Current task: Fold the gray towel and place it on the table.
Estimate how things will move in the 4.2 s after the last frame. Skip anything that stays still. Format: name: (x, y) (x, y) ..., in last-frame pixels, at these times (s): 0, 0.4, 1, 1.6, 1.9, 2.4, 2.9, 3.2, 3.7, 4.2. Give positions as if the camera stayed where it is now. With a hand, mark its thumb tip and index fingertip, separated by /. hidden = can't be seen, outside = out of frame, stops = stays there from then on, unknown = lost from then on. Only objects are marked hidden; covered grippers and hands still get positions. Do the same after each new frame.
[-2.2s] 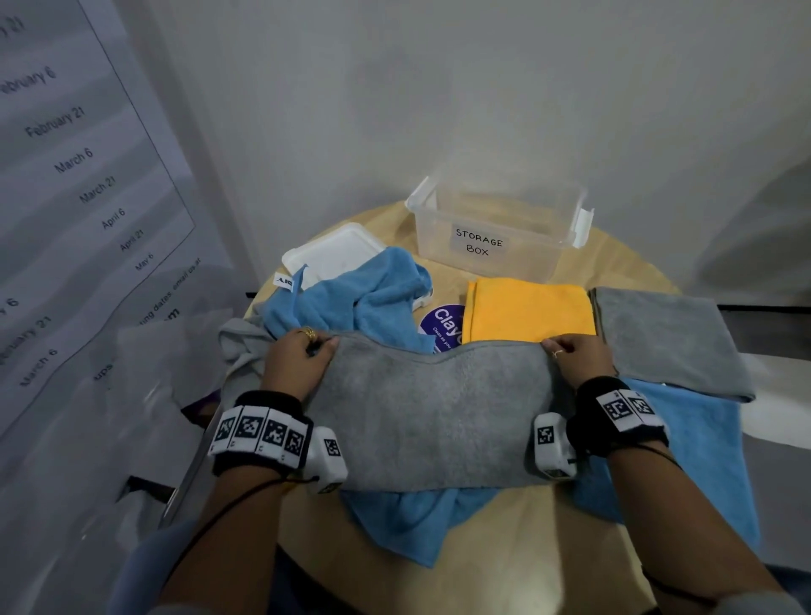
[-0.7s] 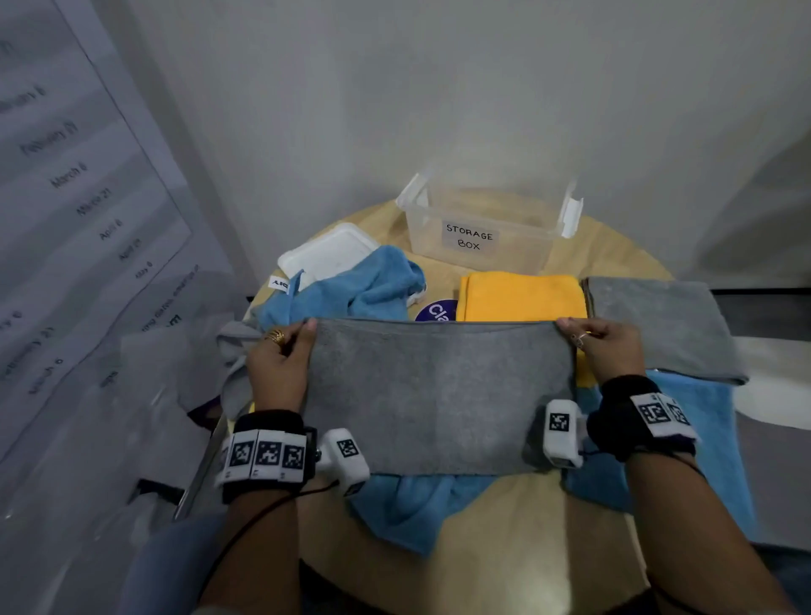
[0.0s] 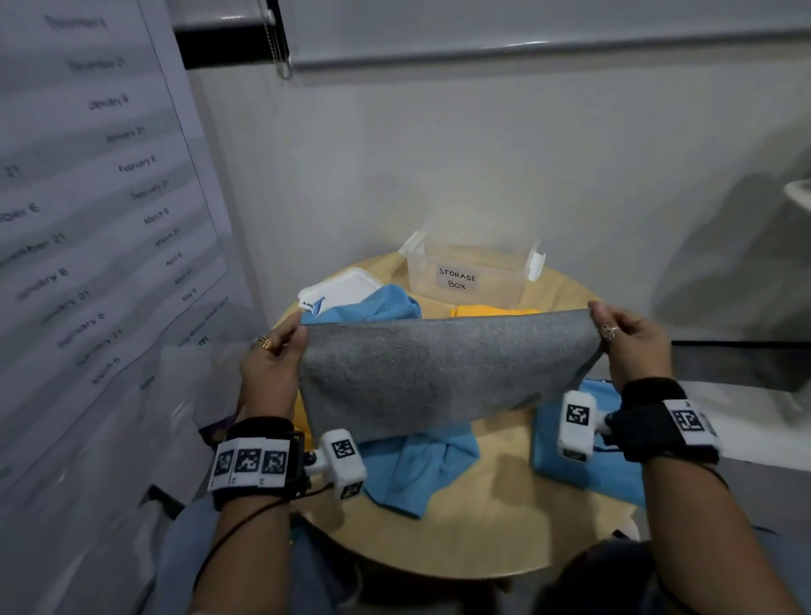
gray towel: (444, 372) (441, 376) (451, 442) (452, 449) (432, 438) (447, 418) (405, 408) (408, 395) (422, 427) (521, 385)
left hand: (302, 328)/(293, 311) (305, 334)/(315, 349) (443, 374)/(445, 374) (424, 370)/(424, 366) (400, 359)/(412, 360) (421, 364)/(400, 316) (372, 318)/(369, 313) (378, 318)/(376, 320) (393, 313)/(381, 328) (495, 300)/(467, 309)
right hand: (595, 307)/(592, 302) (585, 336)/(586, 348) (454, 378)/(451, 368) (467, 401)/(465, 363) (450, 436)/(456, 398) (464, 376)/(471, 332) (499, 405)/(477, 387) (441, 432)/(456, 360) (508, 360)/(504, 373) (560, 375)/(564, 376)

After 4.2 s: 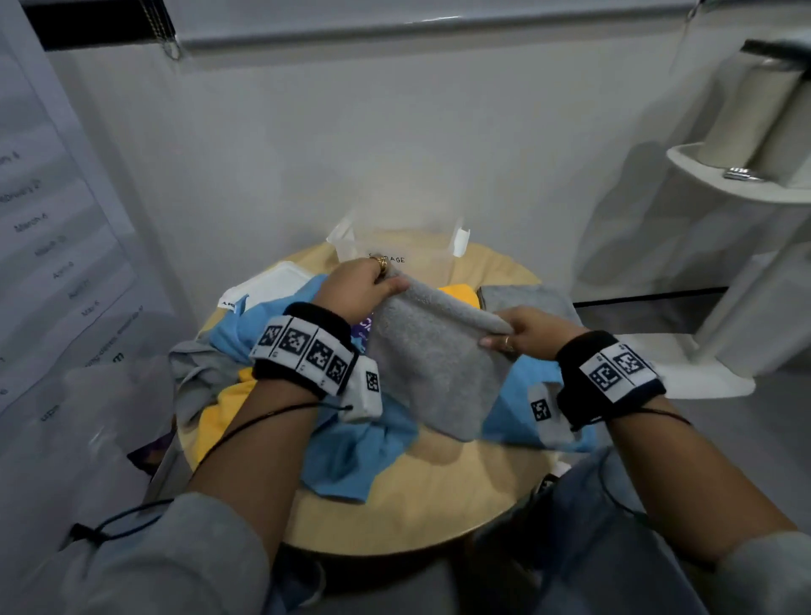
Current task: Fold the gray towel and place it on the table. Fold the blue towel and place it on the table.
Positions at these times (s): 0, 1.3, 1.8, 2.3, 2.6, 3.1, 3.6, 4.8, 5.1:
gray towel: (437, 355) (531, 313) stops
blue towel: (361, 454) (361, 454) (355, 433) (375, 406) (392, 391) (367, 387) (347, 419) (372, 452) (380, 464)
left hand: (409, 276)/(384, 289) (424, 359)/(424, 336) (333, 471)/(324, 432) (343, 462)/(330, 411) (373, 339)/(358, 364) (260, 297)/(259, 275) (147, 309)/(133, 276) (251, 390)/(253, 393) (258, 505)/(260, 477)
right hand: (478, 341)/(483, 342) (470, 342)/(464, 339) (375, 431)/(392, 403) (429, 345)/(419, 339) (419, 314)/(414, 314) (481, 356)/(485, 360) (555, 315)/(542, 291) (492, 341)/(484, 353) (499, 449)/(504, 421)

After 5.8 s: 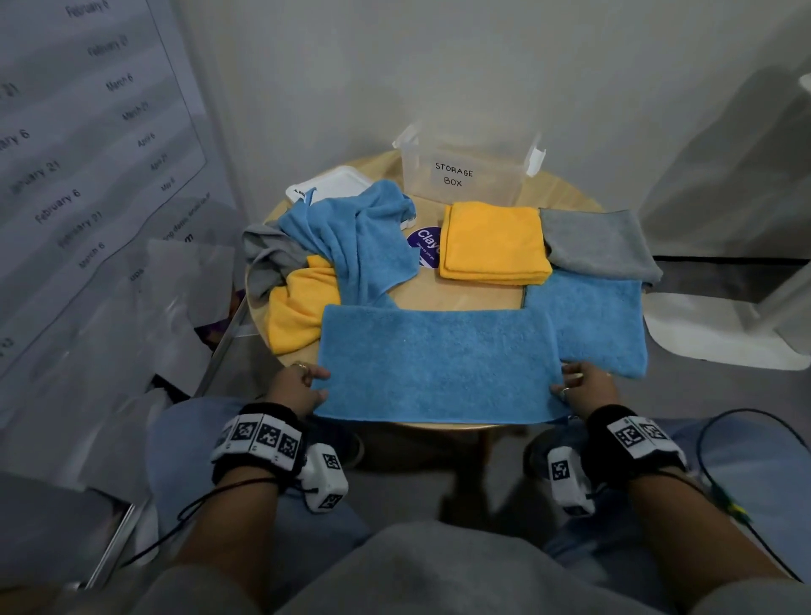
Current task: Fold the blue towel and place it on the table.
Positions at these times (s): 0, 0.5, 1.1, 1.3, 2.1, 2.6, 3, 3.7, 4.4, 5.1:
blue towel: (438, 365) (437, 368) (440, 372) (441, 370) (404, 352) (388, 368) (391, 366) (406, 378) (548, 290) (557, 345)
left hand: (323, 398)/(326, 381) (440, 366)/(433, 333) (414, 382)/(362, 321) (414, 383)/(363, 321) (364, 302)/(386, 324) (336, 365)/(349, 328) (353, 348)/(355, 307) (385, 371)/(352, 358) (499, 265)/(494, 243) (531, 329)/(514, 319)
right hand: (551, 392)/(566, 378) (438, 367)/(450, 330) (522, 348)/(557, 342) (521, 357)/(541, 368) (376, 347)/(379, 335) (401, 382)/(407, 339) (405, 352)/(411, 319) (429, 357)/(446, 314) (602, 260)/(593, 258) (608, 350)/(620, 358)

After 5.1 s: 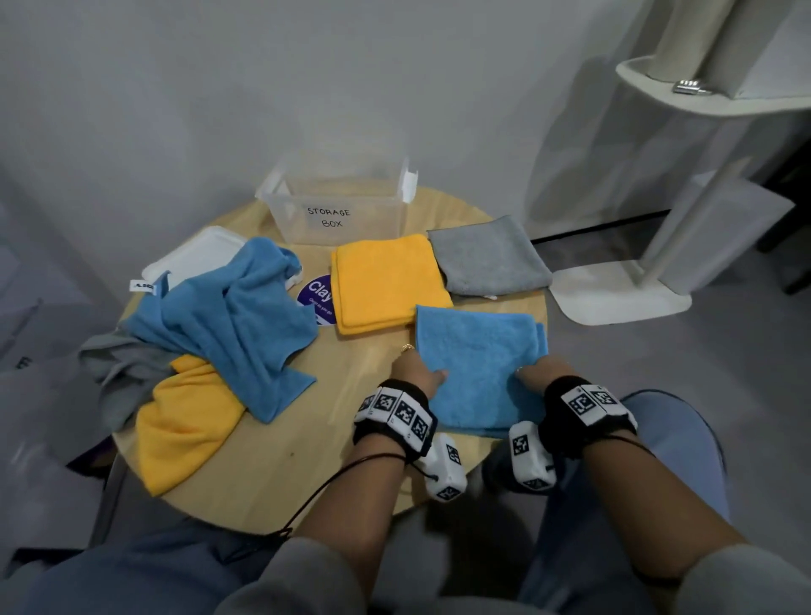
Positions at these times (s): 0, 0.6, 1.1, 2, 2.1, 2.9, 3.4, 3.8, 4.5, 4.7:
blue towel: (479, 365) (448, 381) (439, 403) (459, 383) stops
blue towel with white tag: (234, 320) (234, 320) (234, 320) (226, 307) (246, 305) (289, 305) (248, 404) (305, 418) (288, 421) (292, 429)
left hand: (445, 369)/(427, 361) (386, 369)/(382, 356) (403, 405)/(385, 359) (229, 299)/(231, 289) (220, 273)/(231, 263) (50, 331)/(87, 293) outside (128, 338)/(105, 338) (103, 461)/(125, 454) (107, 458)/(129, 452)
right hand: (523, 369)/(536, 370) (497, 359)/(505, 364) (470, 384)/(488, 346) (366, 350)/(378, 310) (321, 308)/(331, 261) (407, 237)/(367, 221) (462, 162)/(450, 199) (372, 260)/(366, 266) (392, 343)/(390, 340) (374, 366)/(405, 381)

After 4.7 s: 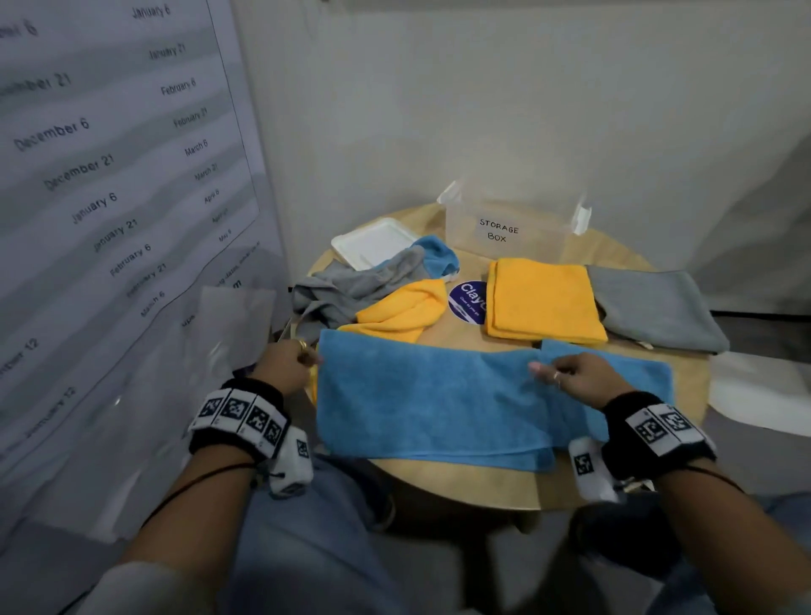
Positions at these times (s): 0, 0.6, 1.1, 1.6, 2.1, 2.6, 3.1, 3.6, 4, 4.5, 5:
blue towel with white tag: (435, 401) (440, 402) (428, 387) (416, 387) (429, 305) (452, 316) (454, 316) (484, 381) (489, 340) (496, 299) (479, 277)
left hand: (305, 368)/(318, 370) (340, 332)/(319, 336) (324, 341)/(305, 355) (303, 324)/(298, 345) (266, 264)/(282, 270) (292, 266)/(299, 276) (321, 314)/(294, 255) (433, 375)/(450, 344) (374, 310)/(399, 292) (385, 326)/(387, 253) (332, 246)/(334, 247)
right hand: (532, 368)/(555, 393) (526, 359)/(533, 357) (537, 348)/(531, 337) (524, 332)/(523, 332) (580, 277)/(575, 277) (606, 247)/(604, 254) (609, 257)/(609, 239) (528, 330)/(526, 307) (611, 277)/(591, 262) (631, 186)/(618, 169) (637, 211)/(639, 194)

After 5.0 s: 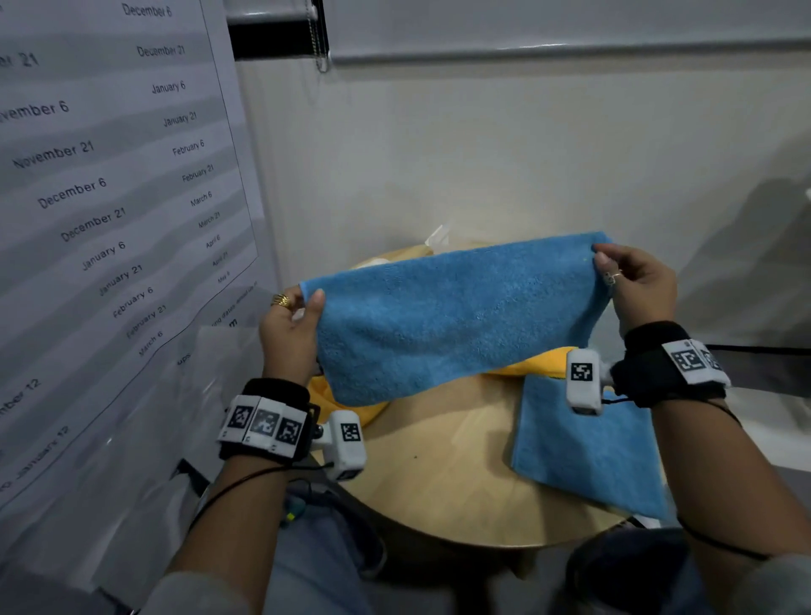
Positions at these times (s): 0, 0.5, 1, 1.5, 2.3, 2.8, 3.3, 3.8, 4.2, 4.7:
blue towel with white tag: (456, 317) (473, 348) (452, 407) (424, 402) (436, 305) (443, 449) (443, 443) (466, 409) (591, 384) (606, 416)
left hand: (321, 290)/(323, 291) (310, 330)/(324, 315) (433, 346)/(442, 340) (416, 345)/(419, 354) (373, 302)/(384, 284) (380, 443)/(398, 450) (441, 467)/(389, 416) (427, 430)/(418, 424) (565, 400)/(520, 347) (547, 409)/(574, 361)
right hand: (598, 257)/(598, 241) (612, 295)/(608, 300) (453, 351)/(446, 342) (463, 368)/(463, 326) (487, 334)/(484, 298) (462, 472)/(469, 446) (454, 449)/(509, 409) (507, 401)/(499, 389) (617, 402)/(609, 379) (664, 429)/(659, 397)

